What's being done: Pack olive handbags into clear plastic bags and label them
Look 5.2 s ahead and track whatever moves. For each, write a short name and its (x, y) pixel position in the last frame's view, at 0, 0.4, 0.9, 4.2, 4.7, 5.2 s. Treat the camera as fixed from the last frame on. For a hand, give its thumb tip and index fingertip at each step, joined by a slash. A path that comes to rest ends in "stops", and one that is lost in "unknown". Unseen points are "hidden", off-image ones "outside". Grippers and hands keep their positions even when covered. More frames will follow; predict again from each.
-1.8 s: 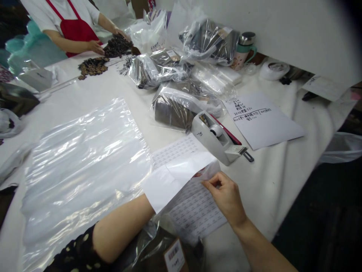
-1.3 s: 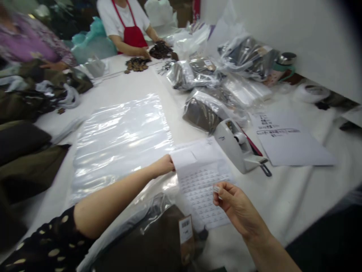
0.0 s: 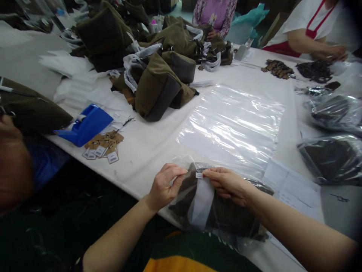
olive handbag in clear plastic bag: (333, 159) (333, 159) (333, 159) (333, 159) (280, 160) (245, 160)
small white sticker label: (199, 175) (206, 173) (210, 173) hidden hidden hidden
left hand: (182, 178)/(188, 174) (182, 180)/(188, 177) (195, 179)/(204, 175) unknown
right hand: (202, 172)/(207, 178) (211, 171)/(214, 176) (216, 172)/(216, 176) unknown

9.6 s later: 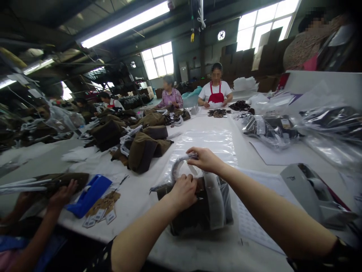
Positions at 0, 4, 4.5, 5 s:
olive handbag in clear plastic bag: (195, 202) (206, 206) stops
left hand: (195, 195)/(196, 185) (200, 192)/(211, 184) (201, 194)/(213, 186) (197, 194)/(198, 194)
right hand: (189, 162)/(186, 155) (205, 178)/(203, 177) unknown

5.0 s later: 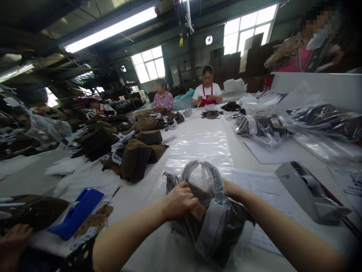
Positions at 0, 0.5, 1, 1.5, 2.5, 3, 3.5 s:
olive handbag in clear plastic bag: (208, 218) (208, 220) (204, 225) (205, 236) (190, 239) (177, 245) (183, 228)
left hand: (196, 205)/(197, 205) (195, 223)/(206, 214) (159, 221)/(161, 223) (185, 228)/(166, 212) (154, 256)/(157, 258) (173, 255)/(161, 229) (168, 221)/(158, 202)

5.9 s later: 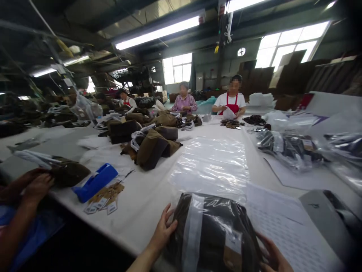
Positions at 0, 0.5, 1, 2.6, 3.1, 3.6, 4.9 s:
olive handbag in clear plastic bag: (214, 234) (212, 227) (222, 225) (242, 206) (242, 206) (242, 206) (211, 231)
white sheet of sticker labels: (283, 227) (283, 227) (283, 227) (281, 215) (280, 213) (284, 218) (243, 194)
small white sticker label: hidden hidden hidden hidden hidden (304, 221) (187, 192)
left hand: (174, 220)/(169, 205) (202, 214)/(201, 192) (203, 198)/(205, 186) unknown
right hand: (261, 257)/(255, 234) (218, 226)/(218, 203) (273, 228)/(271, 218) (301, 224)/(298, 218) (298, 221)/(296, 220) (301, 218)/(303, 225) (190, 193)/(191, 196)

